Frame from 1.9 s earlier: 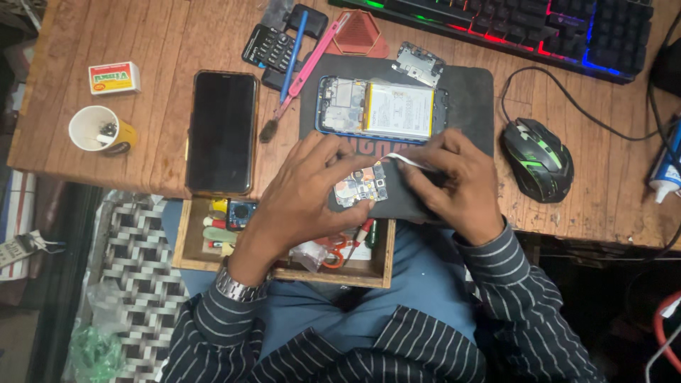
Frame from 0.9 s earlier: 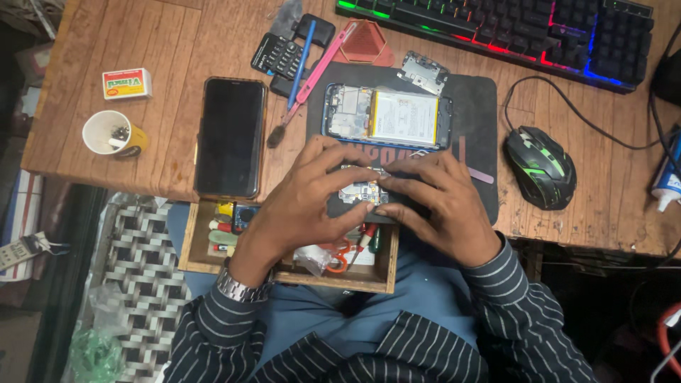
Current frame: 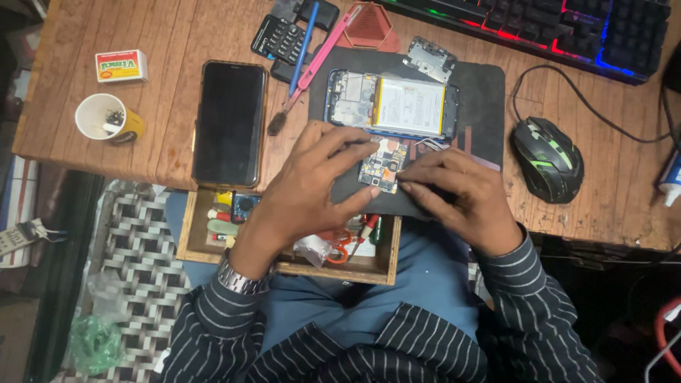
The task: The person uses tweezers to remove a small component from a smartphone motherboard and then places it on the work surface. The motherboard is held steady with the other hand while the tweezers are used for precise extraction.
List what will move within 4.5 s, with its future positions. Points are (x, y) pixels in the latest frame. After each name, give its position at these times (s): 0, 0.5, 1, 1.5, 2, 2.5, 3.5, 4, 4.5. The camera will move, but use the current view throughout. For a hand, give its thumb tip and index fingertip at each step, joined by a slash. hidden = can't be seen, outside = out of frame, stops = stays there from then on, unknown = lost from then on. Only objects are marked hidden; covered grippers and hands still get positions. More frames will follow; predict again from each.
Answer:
right hand: (411, 188)/(407, 173) (408, 198)/(398, 180) (406, 201)/(397, 178) (411, 203)/(397, 177) (407, 200)/(396, 181) (406, 203)/(396, 180) (406, 202)/(397, 181) (412, 192)/(405, 175) (409, 196)/(401, 180)

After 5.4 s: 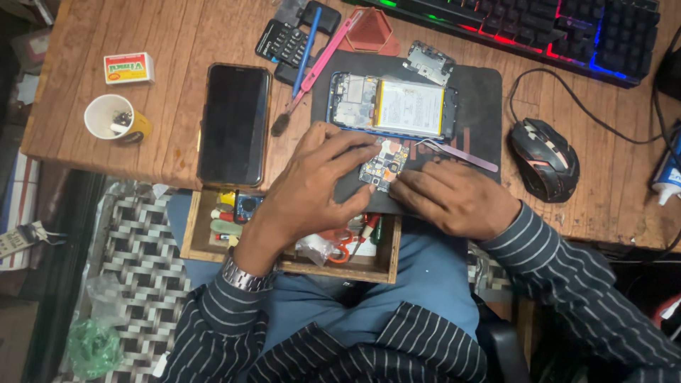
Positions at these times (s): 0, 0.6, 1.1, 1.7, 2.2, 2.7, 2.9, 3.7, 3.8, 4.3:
left hand: (366, 191)/(375, 148) (368, 191)/(376, 149) (369, 191)/(378, 148) (371, 189)/(378, 148) (370, 189)/(375, 153) (369, 194)/(363, 170) (369, 194)/(364, 169) (370, 190)/(379, 153) stops
right hand: (419, 203)/(395, 178) (420, 198)/(397, 178) (402, 199)/(402, 177) (401, 195)/(398, 178) (401, 194)/(400, 177) (401, 173)/(396, 161) (398, 172)/(396, 160) (399, 188)/(389, 170) (399, 188)/(390, 169) (403, 174)/(395, 161)

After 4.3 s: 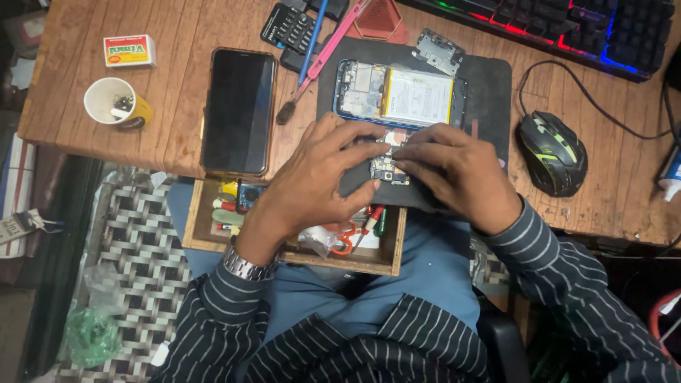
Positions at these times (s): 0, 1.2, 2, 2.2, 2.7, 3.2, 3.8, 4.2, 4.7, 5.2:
smartphone motherboard: (389, 159) (390, 160) (382, 163) (380, 163) (379, 168) (374, 173) (374, 173) (371, 171) stops
left hand: (374, 187)/(385, 149) (382, 182)/(385, 163) (372, 178)/(382, 157) (371, 182)/(379, 158) (369, 189)/(372, 163) (366, 196)/(369, 169) (368, 197)/(370, 169) (366, 194)/(367, 168) (364, 191)/(364, 165) (363, 189)/(362, 164)
right hand: (407, 166)/(399, 154) (414, 166)/(406, 151) (403, 170)/(398, 155) (402, 168)/(392, 154) (402, 174)/(390, 162) (399, 181)/(389, 168) (402, 187)/(390, 170) (399, 184)/(387, 166) (394, 177)/(385, 161) (392, 173)/(381, 161)

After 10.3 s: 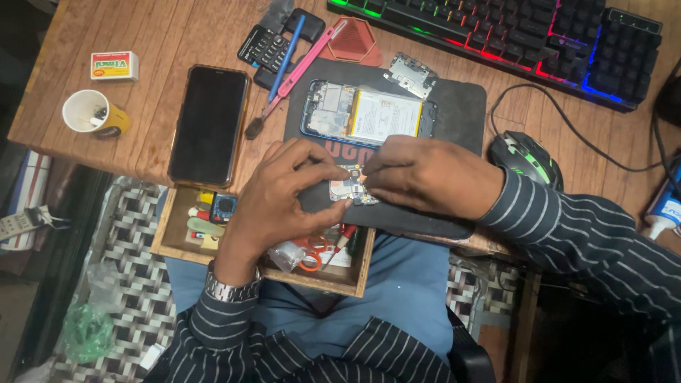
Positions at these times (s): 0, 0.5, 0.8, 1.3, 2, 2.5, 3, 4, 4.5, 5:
left hand: (343, 207)/(343, 177) (344, 207)/(343, 177) (342, 206)/(343, 178) (345, 207)/(344, 177) (347, 207)/(345, 179) (346, 207)/(345, 177) (359, 222)/(349, 179) (350, 215)/(365, 156) (358, 223)/(354, 180) (362, 227)/(353, 182)
right hand: (381, 198)/(369, 185) (381, 200)/(370, 185) (384, 200)/(369, 186) (384, 210)/(375, 189) (390, 213)/(373, 183) (389, 216)/(371, 184) (389, 192)/(378, 170) (391, 194)/(382, 184) (391, 190)/(377, 180) (395, 186)/(374, 173)

